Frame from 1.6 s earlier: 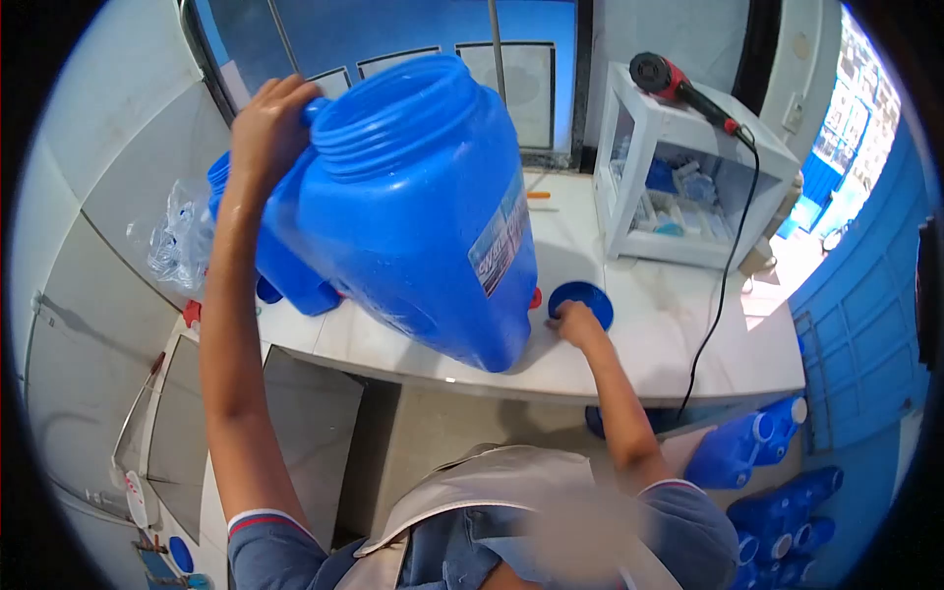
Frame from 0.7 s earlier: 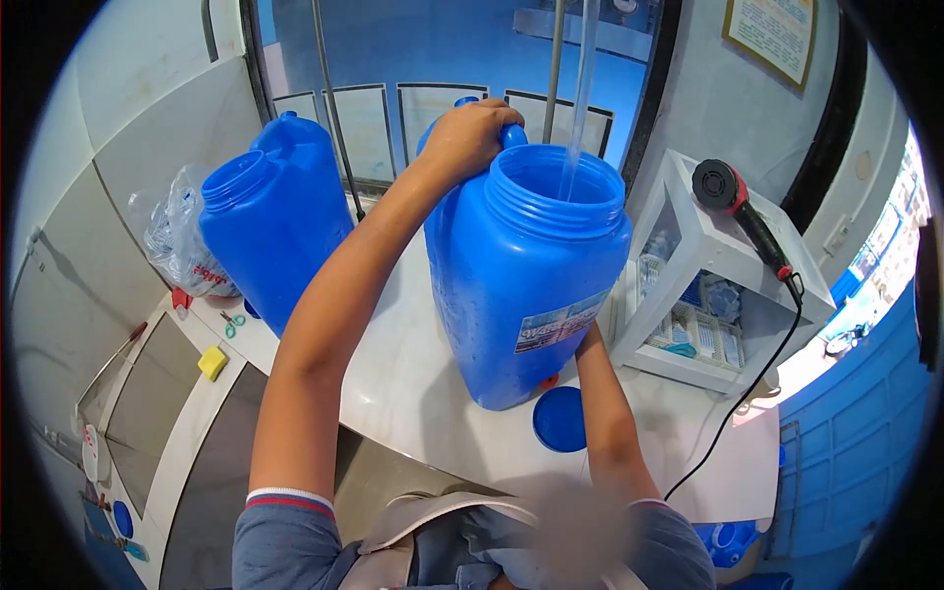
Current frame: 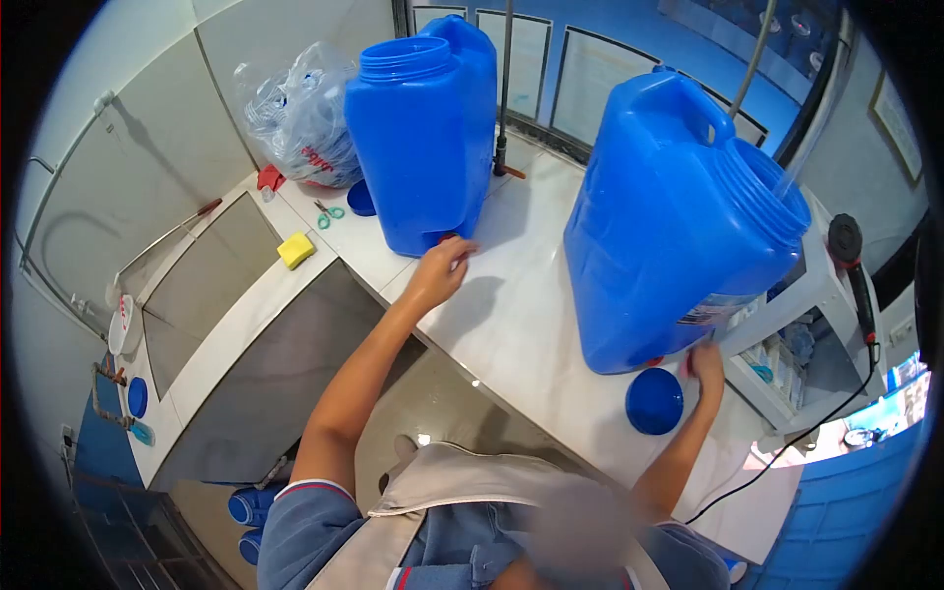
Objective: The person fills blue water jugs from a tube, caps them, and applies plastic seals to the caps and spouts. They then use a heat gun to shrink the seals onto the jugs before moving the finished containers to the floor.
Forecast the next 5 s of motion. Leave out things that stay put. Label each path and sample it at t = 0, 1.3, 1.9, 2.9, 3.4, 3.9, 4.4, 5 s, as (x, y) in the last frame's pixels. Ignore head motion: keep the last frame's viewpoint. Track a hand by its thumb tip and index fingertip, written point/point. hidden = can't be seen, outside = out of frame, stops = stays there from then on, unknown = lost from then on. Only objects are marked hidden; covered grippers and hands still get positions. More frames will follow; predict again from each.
dark blue screw lid: (361, 198) (305, 171) (403, 51) stops
left hand: (465, 259)/(477, 247) (283, 160)/(301, 157) (383, 37)/(404, 29) (373, 32)/(359, 34) (365, 37)/(377, 36) (373, 44)/(393, 35) (470, 226)/(492, 200) (703, 446)/(711, 447)
right hand: (695, 350)/(691, 355) (467, 235)/(478, 243) (419, 34)/(414, 31) outside/(450, 17) (423, 40)/(434, 52) (431, 38)/(433, 46) (474, 232)/(475, 229) (793, 386)/(797, 380)

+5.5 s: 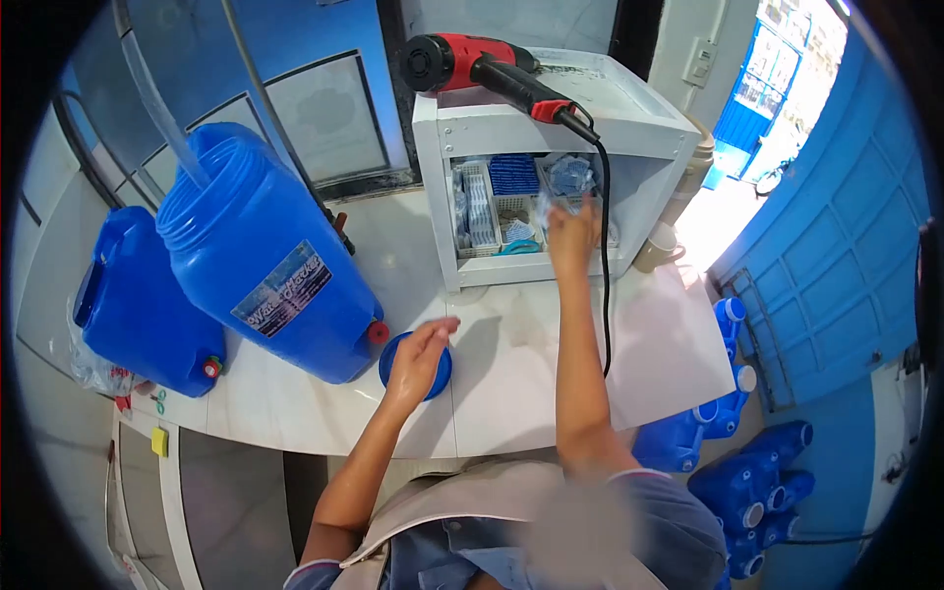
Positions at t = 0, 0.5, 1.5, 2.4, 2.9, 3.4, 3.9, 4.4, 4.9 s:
red and black heat gun: (472, 65) (472, 65) (458, 58) (368, 459) (249, 442) (247, 431) (236, 419) (224, 409) (219, 400)
small printed plastic seal: (568, 209) (471, 317) (263, 406) (203, 380) (204, 377) (208, 367) stops
left hand: (452, 335)/(461, 326) (468, 307)/(466, 299) (262, 422)/(264, 419) (201, 384)/(201, 381) (202, 381)/(202, 377) (214, 376)/(213, 373) (209, 392)/(208, 383) (211, 377)/(215, 372) (210, 377)/(212, 373)
right hand: (552, 215)/(556, 211) (486, 308)/(480, 304) (481, 64)/(499, 53) (380, 527)/(380, 465) (255, 485)/(255, 469) (252, 473)/(253, 460) (241, 457)/(244, 447) (231, 446)/(232, 437) (223, 433)/(228, 424)

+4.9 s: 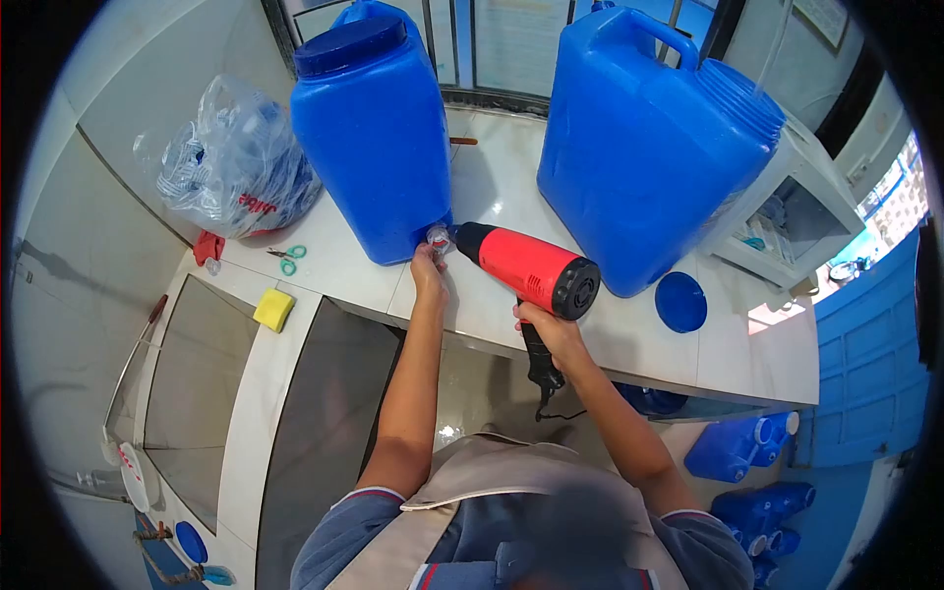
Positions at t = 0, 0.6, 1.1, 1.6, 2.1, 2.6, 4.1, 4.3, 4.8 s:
red and black heat gun: (527, 268) (525, 275) (685, 331) (843, 148) (808, 138) stops
large printed plastic seal band: hidden hidden hidden hidden hidden hidden (479, 212) (401, 186) (382, 119)
left hand: (431, 243)/(437, 238) (400, 301)/(405, 288) (430, 288)/(424, 271) (669, 302)/(675, 297) (718, 302)/(722, 301) (706, 311)/(711, 309) (460, 183)/(438, 162) (385, 159)/(393, 159) (362, 108)/(370, 113)
right hand: (518, 311)/(520, 301) (518, 320)/(518, 312) (683, 381)/(680, 368) (844, 169)/(849, 157) (835, 208)/(829, 200) (729, 209)/(729, 208) (490, 204)/(517, 179) (410, 173)/(435, 148) (388, 117)/(413, 85)

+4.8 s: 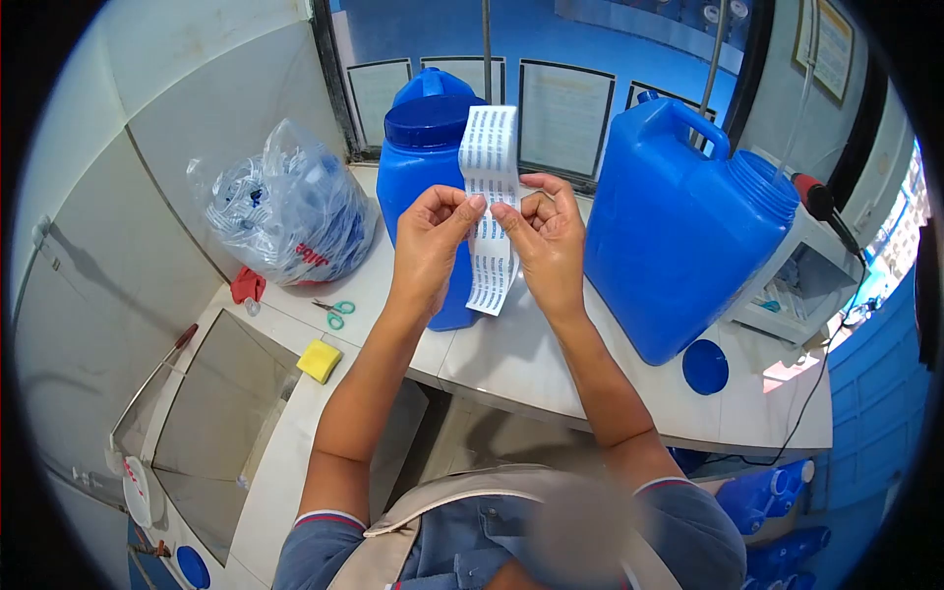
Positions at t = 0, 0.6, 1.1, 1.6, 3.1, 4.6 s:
large printed plastic seal band: (491, 206) (439, 126) (441, 119) (437, 119) stops
left hand: (475, 194)/(478, 198) (373, 122)/(379, 120) (386, 120)/(385, 114) (387, 128)/(380, 111) (366, 117)/(376, 115) (780, 360)/(785, 351)
right hand: (500, 206)/(518, 179) (515, 120)/(498, 95) (488, 85)/(472, 71) (448, 75)/(442, 70) (508, 55)/(493, 68) (828, 217)/(827, 210)

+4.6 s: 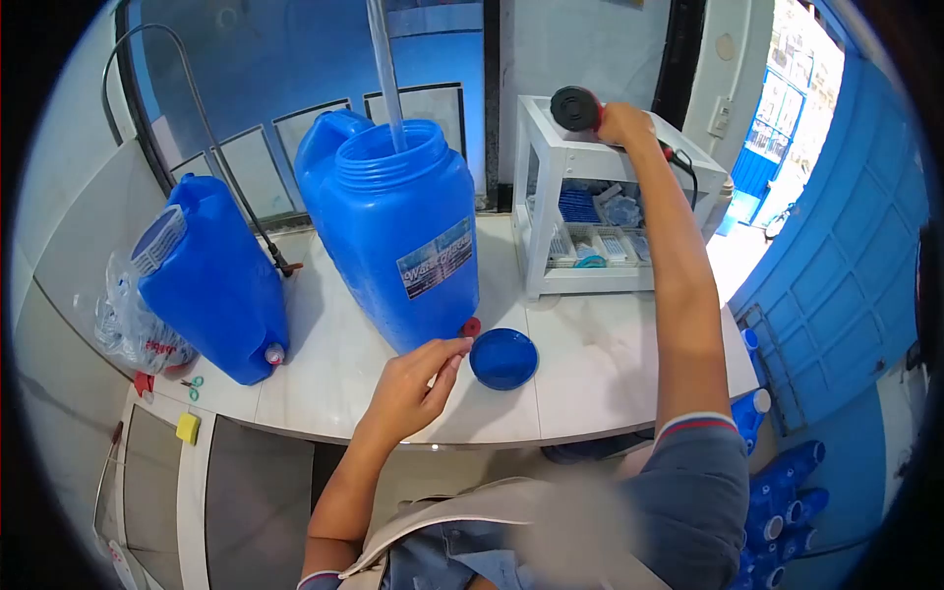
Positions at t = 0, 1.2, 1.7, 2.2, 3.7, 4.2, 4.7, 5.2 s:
red and black heat gun: (587, 112) (257, 257) (252, 205) (229, 156) (171, 184) (222, 162) (203, 177) (198, 145)
left hand: (457, 358)/(469, 344) (147, 273)/(139, 261) (147, 272)/(140, 261) (145, 273)/(138, 263) (146, 275)/(136, 265) (146, 274)/(136, 266) (146, 274)/(136, 266) (142, 287)/(131, 269)
right hand: (609, 133)/(611, 124) (200, 330)/(211, 324) (184, 281)/(198, 285) (157, 237)/(175, 239) (97, 294)/(116, 294) (144, 250)/(164, 253) (128, 271)/(148, 277) (122, 249)/(144, 238)

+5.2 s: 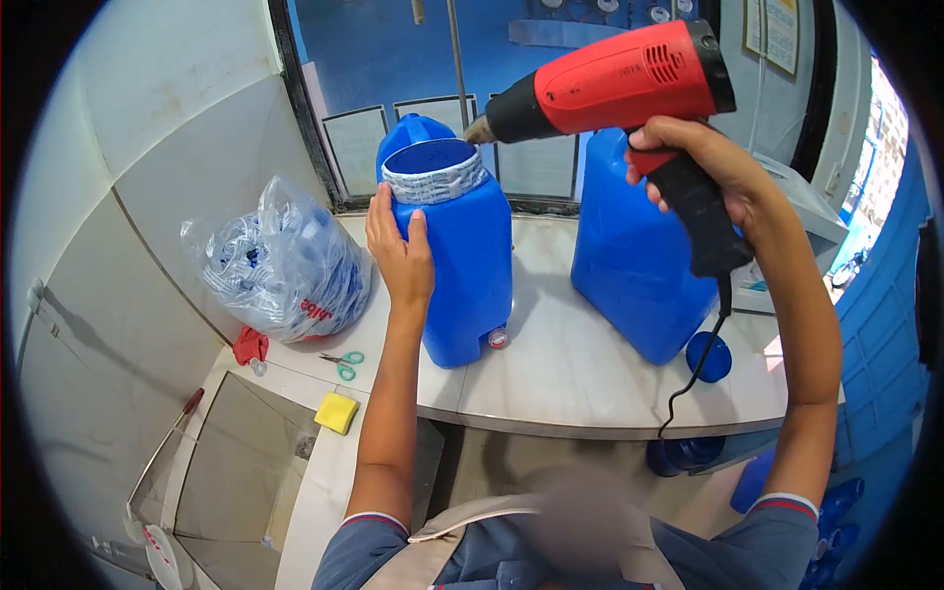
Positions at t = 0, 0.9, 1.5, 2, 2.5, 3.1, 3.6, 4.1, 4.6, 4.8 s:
dark blue screw lid: (429, 158) (429, 158) (429, 158) (429, 158) (429, 158) (429, 158) (429, 158) (429, 158) (464, 171) (465, 173)
red and black heat gun: (612, 86) (654, 173) (594, 311) (483, 320) (628, 305) (638, 213) (610, 293) (516, 335) (620, 315) (627, 316)
small printed plastic seal: (497, 339) (497, 339) (497, 339) (497, 339) (497, 339) (497, 339) (497, 339) (506, 346) (512, 350) (513, 356)
large printed plastic seal band: (432, 173) (432, 173) (432, 173) (432, 173) (432, 173) (432, 173) (432, 173) (432, 173) (463, 189) (464, 192)
left hand: (418, 214)/(387, 186) (412, 217)/(389, 190) (389, 227)/(375, 201) (339, 247)/(343, 217) (395, 209)/(396, 183) (431, 203)/(396, 189) (383, 224)/(374, 203) (313, 202)/(327, 190) (384, 190)/(404, 188) (395, 199)/(410, 200)
right hand: (636, 144)/(635, 150) (670, 228)/(657, 235) (568, 367)/(567, 353) (489, 392)/(481, 351) (600, 352)/(592, 344) (633, 257)/(618, 262) (596, 349)/(592, 333) (503, 397)/(507, 375) (584, 382)/(579, 362) (593, 376)/(586, 364)

